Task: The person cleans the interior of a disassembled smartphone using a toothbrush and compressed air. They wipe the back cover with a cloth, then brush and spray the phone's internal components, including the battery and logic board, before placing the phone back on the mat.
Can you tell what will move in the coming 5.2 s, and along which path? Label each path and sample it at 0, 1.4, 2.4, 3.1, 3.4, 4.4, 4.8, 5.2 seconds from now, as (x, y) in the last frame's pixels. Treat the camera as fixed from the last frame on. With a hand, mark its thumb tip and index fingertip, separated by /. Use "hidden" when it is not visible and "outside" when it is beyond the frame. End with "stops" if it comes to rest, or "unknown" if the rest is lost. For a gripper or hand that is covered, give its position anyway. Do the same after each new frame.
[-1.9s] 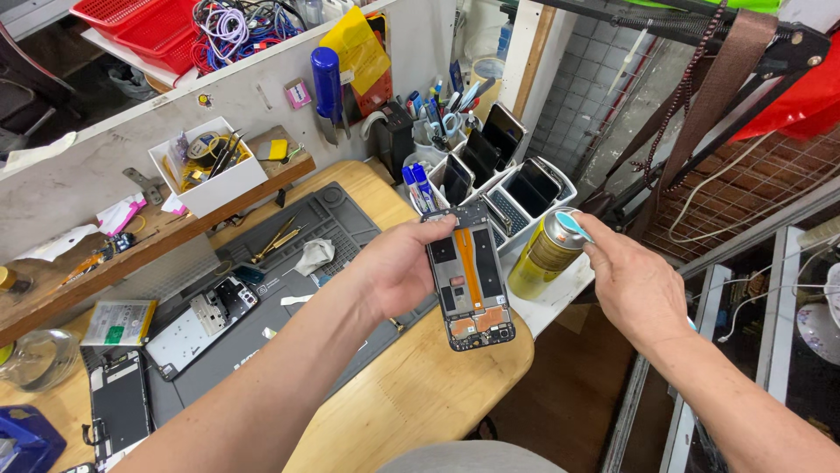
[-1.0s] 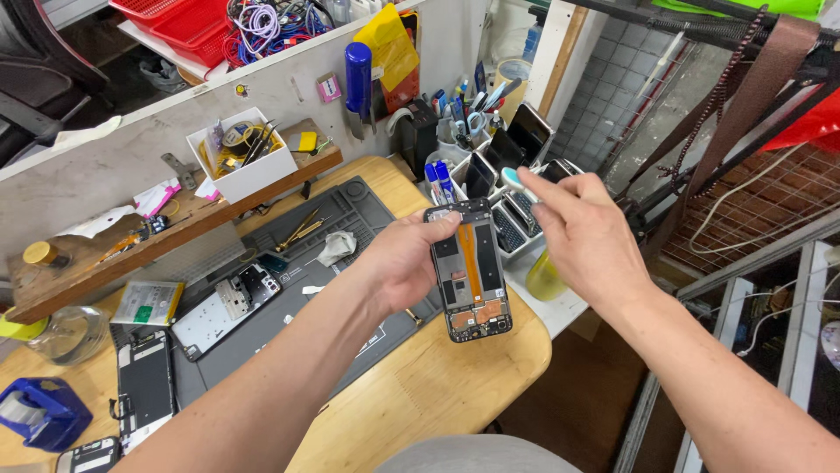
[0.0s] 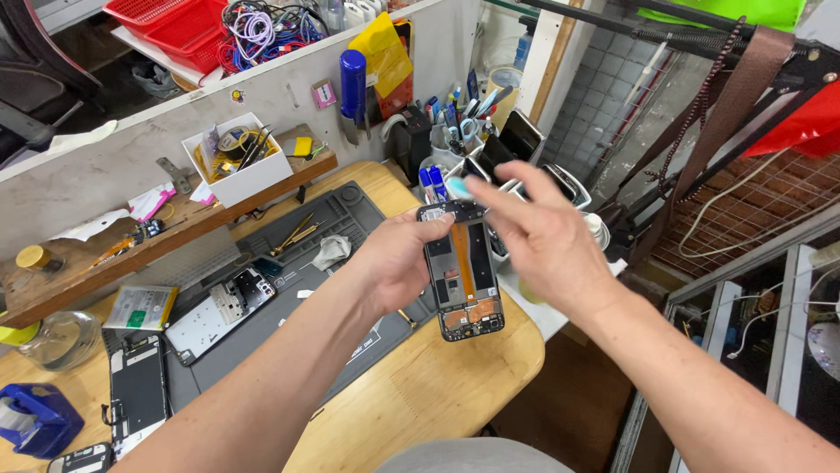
disassembled black phone frame with orange flex cable: (461, 271) (462, 212) (478, 225) (491, 223) (503, 224) (453, 221) (429, 211) (430, 210)
white and teal toothbrush: (462, 189) (561, 174) (562, 221) (596, 232) (593, 230) (476, 202) (468, 164) (475, 178)
left hand: (451, 215)/(459, 210) (467, 224)/(477, 203) (486, 238)/(501, 209) (496, 225)/(506, 210) (508, 226)/(517, 209) (465, 227)/(473, 208) (437, 222)/(443, 200) (438, 218)/(444, 194)
right hand: (503, 215)/(486, 179) (569, 199)/(564, 162) (562, 243)/(554, 217) (606, 250)/(599, 219) (606, 250)/(597, 222) (502, 228)/(486, 172) (492, 216)/(477, 160) (484, 223)/(463, 173)

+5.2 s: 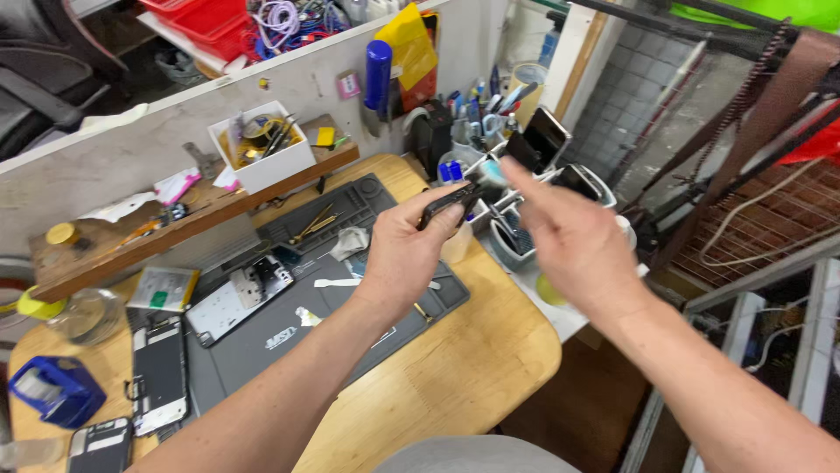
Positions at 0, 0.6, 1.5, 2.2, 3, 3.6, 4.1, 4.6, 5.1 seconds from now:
disassembled black phone frame with orange flex cable: (450, 204) (440, 216) (250, 308) (339, 244) (317, 185) (385, 237) (380, 241) (379, 243) (392, 245)
white and teal toothbrush: (496, 172) (515, 171) (409, 343) stops
metal tweezers: hidden hidden (370, 278) (378, 200) (404, 267) (401, 231) (397, 245) (396, 247) (401, 237)
left hand: (459, 212)/(464, 188) (446, 221)/(456, 209) (235, 284)/(241, 271) (340, 224)/(340, 218) (290, 164)/(350, 176) (348, 213)/(406, 220) (345, 214)/(407, 219) (346, 207)/(403, 222) (369, 221)/(407, 229)
right hand: (506, 217)/(488, 166) (525, 211)/(506, 162) (379, 285)/(382, 272) (364, 227)/(367, 211) (395, 212)/(379, 236) (405, 242)/(394, 232) (404, 253)/(387, 240) (405, 253)/(392, 252) (412, 246)/(400, 250)

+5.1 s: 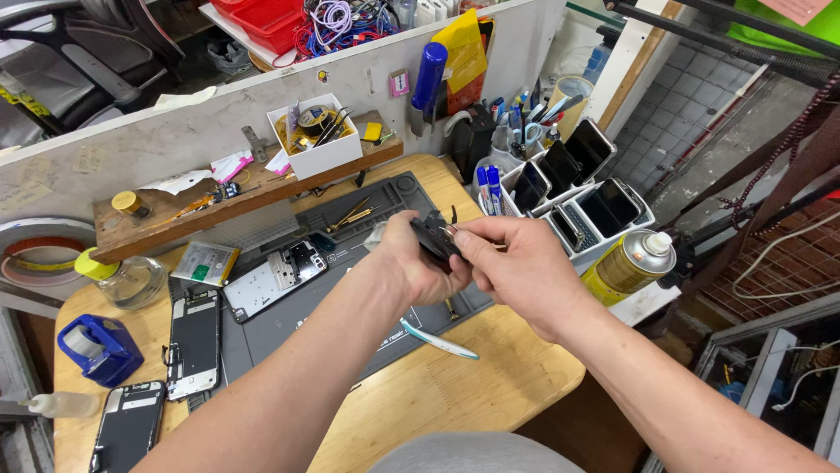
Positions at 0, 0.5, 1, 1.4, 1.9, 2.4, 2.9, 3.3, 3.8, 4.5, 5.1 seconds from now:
metal tweezers: (453, 233) (455, 240) (456, 242) (454, 240) (456, 240) (454, 239) (455, 236) (469, 227) (460, 240) (458, 248) (462, 249)
left hand: (414, 215)/(452, 227) (408, 209)/(462, 230) (406, 202)/(452, 228) (411, 204)/(457, 229) (411, 201)/(457, 226) (409, 200)/(458, 224) (412, 203)/(460, 234) (416, 209)/(467, 218) (414, 208)/(463, 226) (412, 208)/(459, 230) (419, 207)/(459, 233)
right hand: (462, 242)/(448, 245) (459, 252)/(445, 250) (459, 253)/(445, 246) (455, 253)/(447, 252) (460, 252)/(450, 252) (457, 249)/(446, 248) (458, 241)/(445, 243) (471, 234)/(463, 231) (463, 251)/(457, 242) (466, 260)/(460, 257) (471, 260)/(463, 263)

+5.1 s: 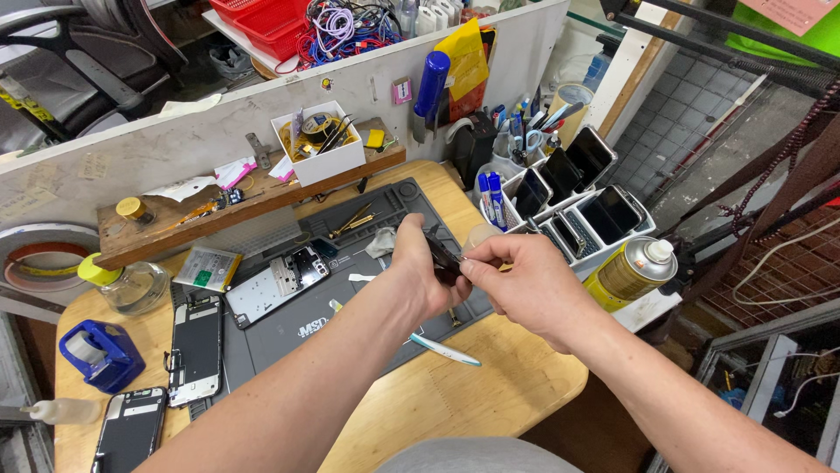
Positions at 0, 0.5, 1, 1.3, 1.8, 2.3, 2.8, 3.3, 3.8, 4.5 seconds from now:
disassembled black phone frame with orange flex cable: (442, 259) (439, 254) (412, 261) (318, 284) (271, 307) (335, 269) (480, 226) (562, 211) (561, 194) (476, 200)
white and teal toothbrush: (440, 348) (440, 348) (440, 348) (440, 348) (377, 325) (447, 354) (583, 231) (695, 249) (682, 254) (539, 198)
metal tweezers: (459, 258) (456, 255) (473, 229) (461, 307) (435, 322) stops
left hand: (417, 216)/(457, 241) (415, 204)/(455, 228) (381, 219)/(427, 243) (284, 256)/(330, 265) (236, 282)/(297, 288) (309, 240)/(367, 256) (441, 184)/(500, 222) (559, 162)/(586, 211) (518, 158)/(582, 194) (473, 188)/(513, 178)
right hand: (469, 268)/(461, 270) (466, 268)/(459, 268) (474, 245)/(470, 246) (452, 291)/(457, 289) (386, 327)/(397, 313) (410, 312)/(410, 304) (576, 246)/(575, 243) (688, 270)/(683, 236) (679, 280)/(676, 243) (549, 227)/(544, 169)

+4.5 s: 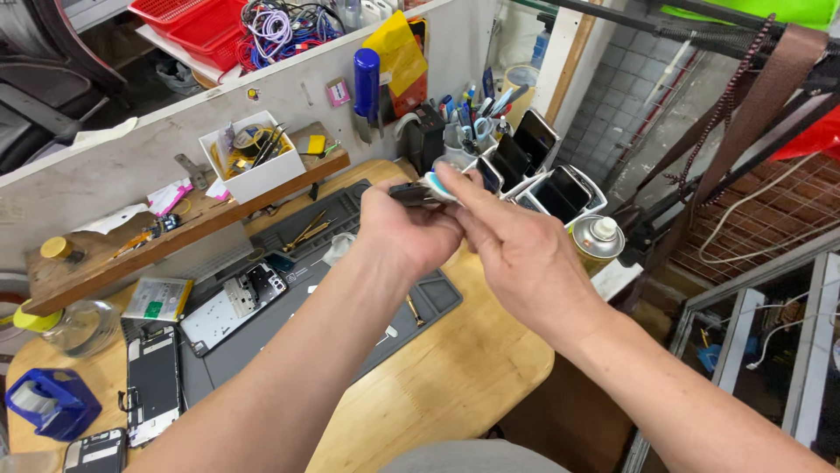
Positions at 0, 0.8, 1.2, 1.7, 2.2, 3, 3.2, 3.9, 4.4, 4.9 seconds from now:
disassembled black phone frame with orange flex cable: (413, 193) (401, 202) (393, 198) (392, 209) (392, 210) (381, 208) (396, 211) (416, 203) (426, 202) (464, 143)
white and teal toothbrush: (442, 189) (418, 175) (425, 186) (411, 183) (447, 186) (395, 204) (398, 188) (535, 228) (526, 239) (553, 258)
left hand: (409, 180)/(449, 165) (374, 190)/(427, 186) (362, 185)/(420, 184) (361, 194)/(420, 198) (366, 195)/(418, 199) (357, 191)/(399, 200) (365, 191)/(410, 196) (407, 194)/(443, 186) (414, 193)/(456, 188) (423, 100)/(514, 116)
right hand: (476, 215)/(462, 155) (457, 205)/(430, 158) (463, 207)/(438, 162) (457, 213)/(431, 170) (463, 213)/(440, 173) (430, 215)/(402, 174) (437, 220)/(413, 177) (530, 216)/(523, 193) (524, 232)/(512, 214) (547, 247)/(528, 243)

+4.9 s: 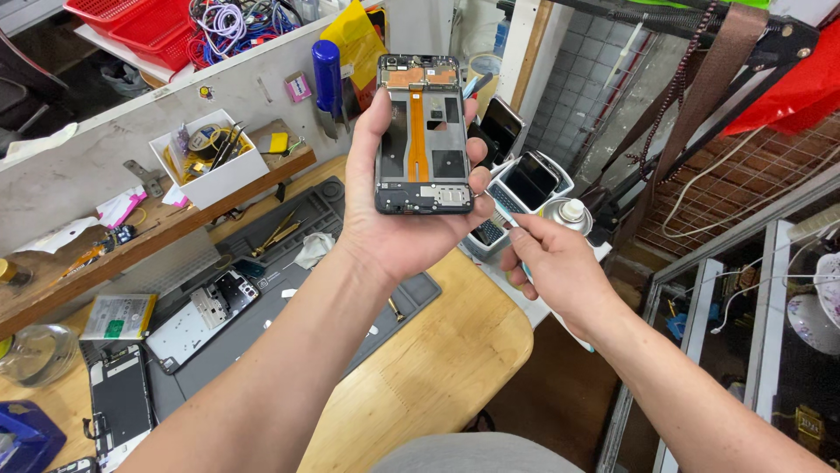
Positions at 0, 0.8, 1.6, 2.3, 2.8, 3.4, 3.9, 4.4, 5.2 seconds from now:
disassembled black phone frame with orange flex cable: (421, 134) (443, 202) (454, 198) (421, 205) (408, 198) (377, 193) (350, 197) (423, 176) (390, 149)
white and teal toothbrush: (518, 243) (596, 200) (573, 209) (427, 162) (419, 147) (414, 155) (424, 299) (436, 297) (436, 297)
yellow spray can: (558, 226) (558, 226) (558, 226) (558, 226) (558, 226) (558, 226) (558, 226) (548, 239) (456, 238)
left hand: (376, 92)/(468, 104) (411, 180)/(464, 187) (419, 180)/(478, 188) (390, 187)/(432, 173) (367, 187)/(425, 173) (323, 175)/(380, 178) (298, 173)/(361, 182) (384, 149)/(443, 159) (336, 117)/(400, 122)
right hand: (513, 233)/(495, 230) (603, 226)/(594, 198) (585, 241)/(576, 202) (455, 200)/(429, 140) (451, 197)/(429, 137) (454, 202)/(449, 148) (415, 281)/(412, 250) (550, 251)/(580, 182) (423, 201)/(460, 109)

